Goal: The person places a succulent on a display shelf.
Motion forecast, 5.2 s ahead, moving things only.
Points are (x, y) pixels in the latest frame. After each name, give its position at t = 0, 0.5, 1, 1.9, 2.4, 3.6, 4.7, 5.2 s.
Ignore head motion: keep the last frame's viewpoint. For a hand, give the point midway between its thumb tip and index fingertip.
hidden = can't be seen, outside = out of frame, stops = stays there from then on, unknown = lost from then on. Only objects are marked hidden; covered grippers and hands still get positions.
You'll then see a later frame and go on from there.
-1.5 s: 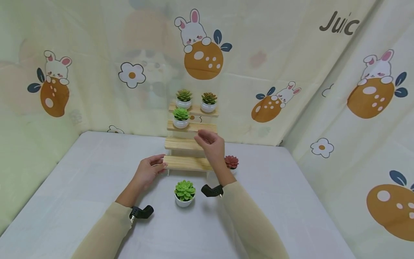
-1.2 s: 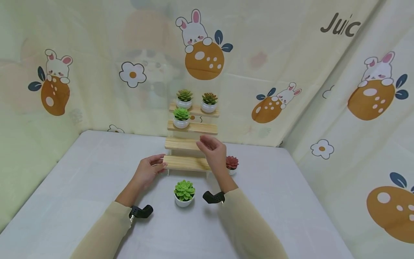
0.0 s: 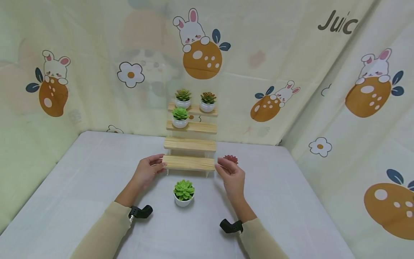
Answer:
red succulent in white pot: (230, 161) (230, 161) (230, 161) (230, 163) (230, 163) (228, 166) (224, 158) (221, 152)
right hand: (223, 161) (238, 164) (241, 160) (236, 162) (235, 163) (233, 166) (228, 159) (226, 153)

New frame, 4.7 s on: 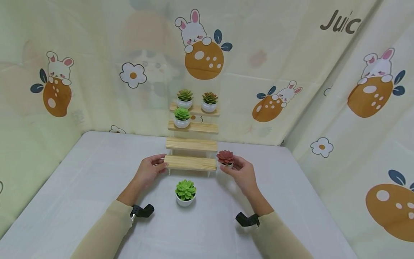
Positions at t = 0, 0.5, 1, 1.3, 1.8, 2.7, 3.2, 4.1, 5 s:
red succulent in white pot: (225, 159) (222, 153) (219, 146) (215, 142) (213, 133) (208, 122) stops
right hand: (230, 159) (227, 153) (224, 146) (221, 143) (219, 134) (214, 124) (214, 122) (215, 121) (219, 145)

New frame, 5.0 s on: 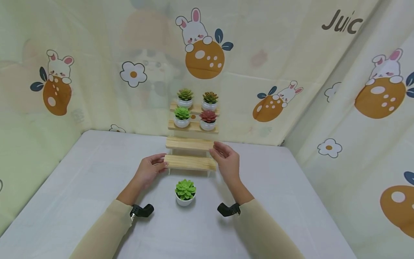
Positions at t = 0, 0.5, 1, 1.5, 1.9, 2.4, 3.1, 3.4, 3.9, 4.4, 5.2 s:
large bright green succulent in white pot: (185, 193) (185, 193) (185, 193) (185, 193) (185, 193) (185, 193) (186, 193) (186, 192) (186, 190) (185, 183) (185, 166)
right hand: (219, 145) (211, 164) (202, 180) (195, 189) (192, 190) (193, 190) (193, 191) (192, 190) (193, 187) (192, 181) (192, 165)

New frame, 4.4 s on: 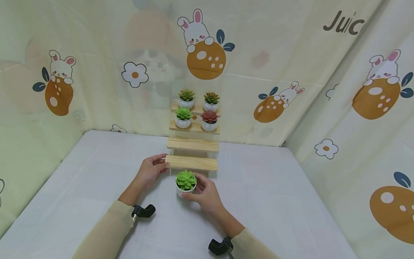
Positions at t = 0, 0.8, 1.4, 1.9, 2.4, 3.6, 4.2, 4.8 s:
large bright green succulent in white pot: (186, 183) (187, 166) (187, 157) (186, 151) (184, 144) (182, 136) stops
right hand: (193, 182) (194, 165) (195, 156) (193, 149) (192, 143) (191, 134) stops

